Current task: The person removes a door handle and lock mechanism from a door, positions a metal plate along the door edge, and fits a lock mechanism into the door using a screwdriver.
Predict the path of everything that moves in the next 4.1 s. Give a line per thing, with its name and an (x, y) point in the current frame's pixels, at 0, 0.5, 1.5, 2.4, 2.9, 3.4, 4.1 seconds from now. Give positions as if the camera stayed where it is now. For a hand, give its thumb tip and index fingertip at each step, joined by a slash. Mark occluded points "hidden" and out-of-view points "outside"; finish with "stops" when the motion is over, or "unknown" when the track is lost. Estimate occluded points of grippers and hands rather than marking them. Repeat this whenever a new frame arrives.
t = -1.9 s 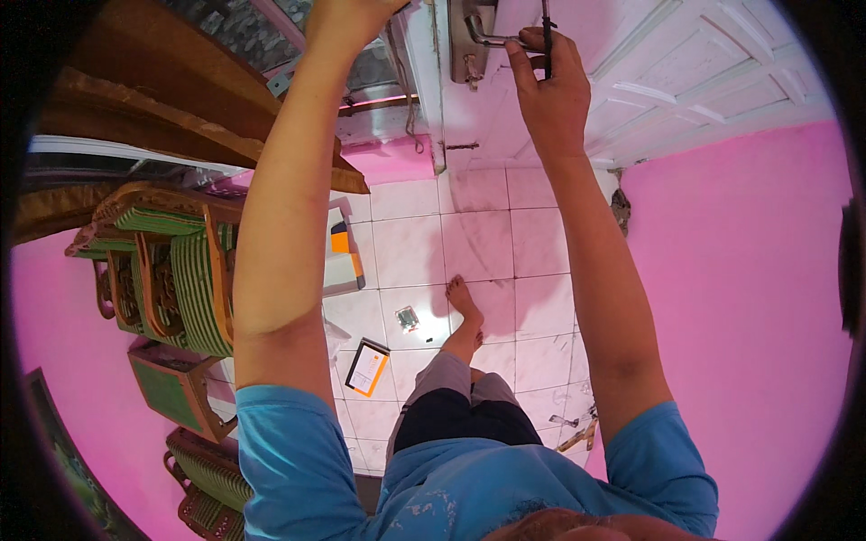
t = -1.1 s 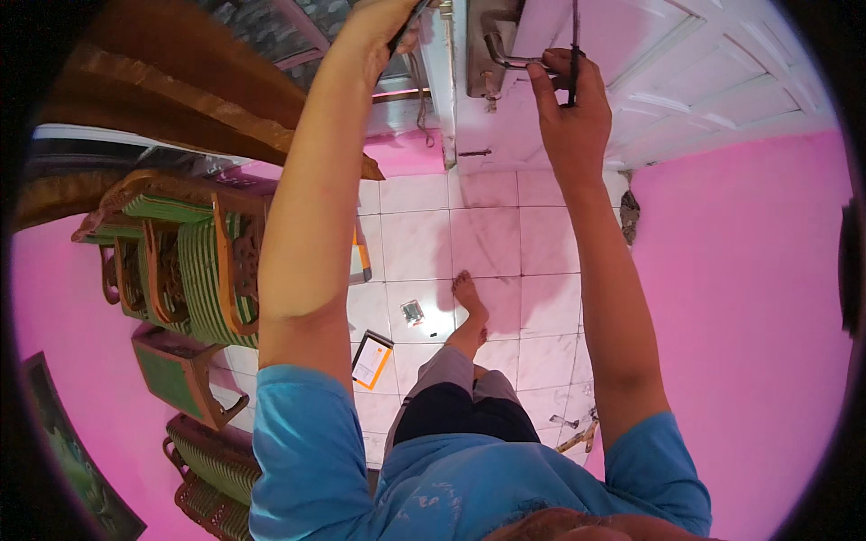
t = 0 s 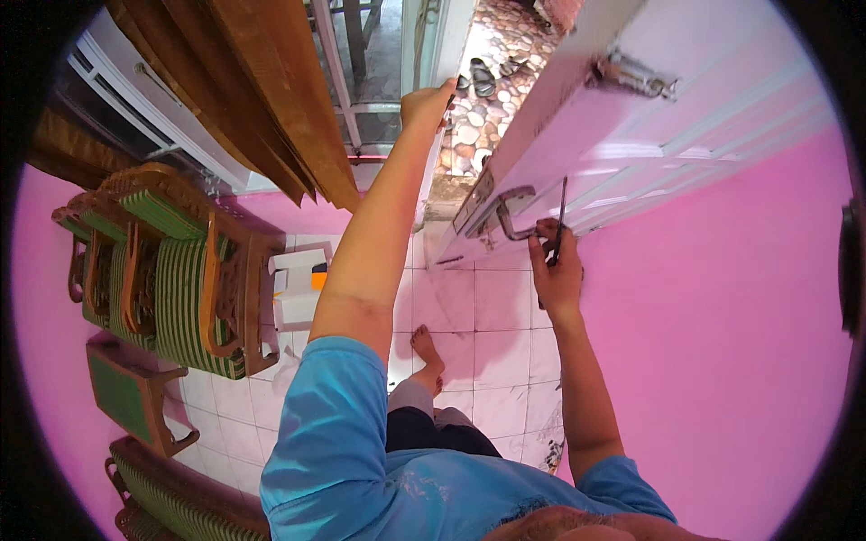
white paneled door: (622, 169) (686, 263) (669, 314) (673, 342) stops
black screwdriver with red end: (559, 233) (591, 359) hidden (544, 509) (568, 255) (467, 152) (484, 126)
metal strike plate: hidden hidden hidden hidden hidden (429, 142) (460, 130)
left hand: (454, 82)/(450, 98) (454, 80)/(449, 100) (441, 76)/(438, 97) (412, 78)/(412, 84) (424, 89)/(421, 98) (418, 90)/(425, 105) (405, 105)/(406, 117)
right hand: (533, 238)/(545, 224) (576, 346)/(585, 333) (654, 421)/(656, 421) (560, 474)/(556, 481) (561, 253)/(561, 257) (445, 141)/(444, 145) (469, 128)/(462, 124)

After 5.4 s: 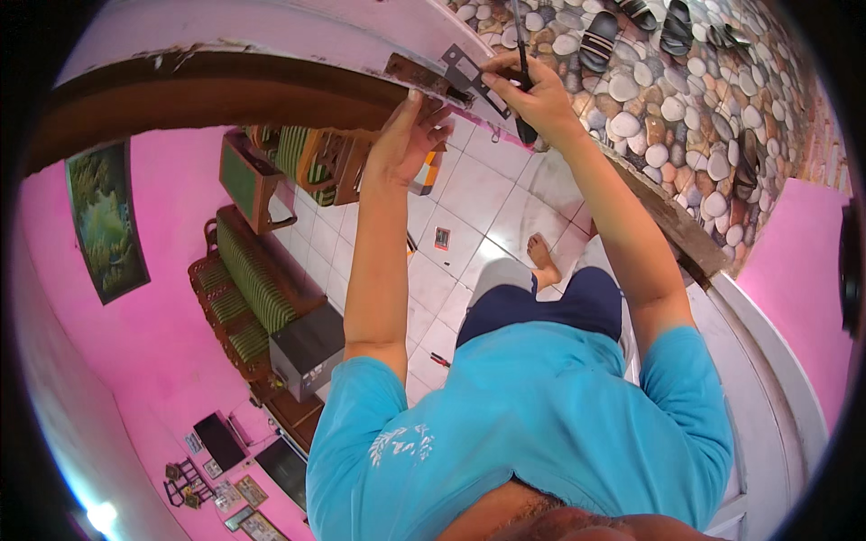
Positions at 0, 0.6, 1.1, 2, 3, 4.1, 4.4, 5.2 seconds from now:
black screwdriver with red end: (524, 74) (497, 56) (469, 67) (446, 65) (463, 85) (461, 55) stops
metal strike plate: (476, 81) (441, 70) (433, 87) (419, 59) (438, 78) (428, 62) stops
left hand: (410, 92)/(428, 94) (399, 85)/(415, 71) (384, 73)/(398, 41) (390, 64)/(408, 35) stops
right hand: (483, 81)/(481, 68) (460, 71)/(456, 53) (444, 76)/(433, 57) (428, 83)/(435, 51) (440, 97)/(437, 76) (427, 80)/(435, 45) stops

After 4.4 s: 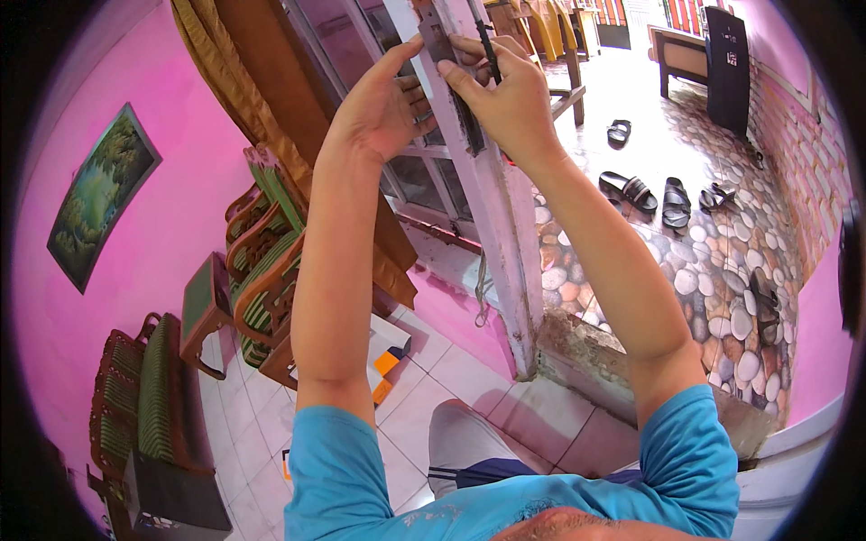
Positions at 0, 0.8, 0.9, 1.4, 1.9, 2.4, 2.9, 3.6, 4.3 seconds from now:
black screwdriver with red end: (490, 57) (491, 58) (492, 58) (493, 62) (496, 66) (490, 59) (487, 60) (481, 56) (523, 111)
metal strike plate: (451, 78) (450, 80) (450, 81) (450, 83) (454, 85) (449, 86) (456, 89) (446, 95) (444, 95)
left hand: (416, 42)/(433, 59) (410, 41)/(437, 61) (408, 41)/(438, 64) (411, 42)/(435, 60) (407, 37)/(445, 71) (402, 40)/(438, 69) (443, 107)/(433, 101) (481, 150)/(433, 134) (478, 152)/(435, 137)
right hand: (445, 70)/(461, 43) (445, 75)/(457, 48) (445, 75)/(457, 48) (445, 75)/(456, 46) (448, 65)/(459, 35) (448, 66)/(458, 31) (449, 66)/(456, 29) (456, 68)/(459, 38) (484, 136)/(513, 130)

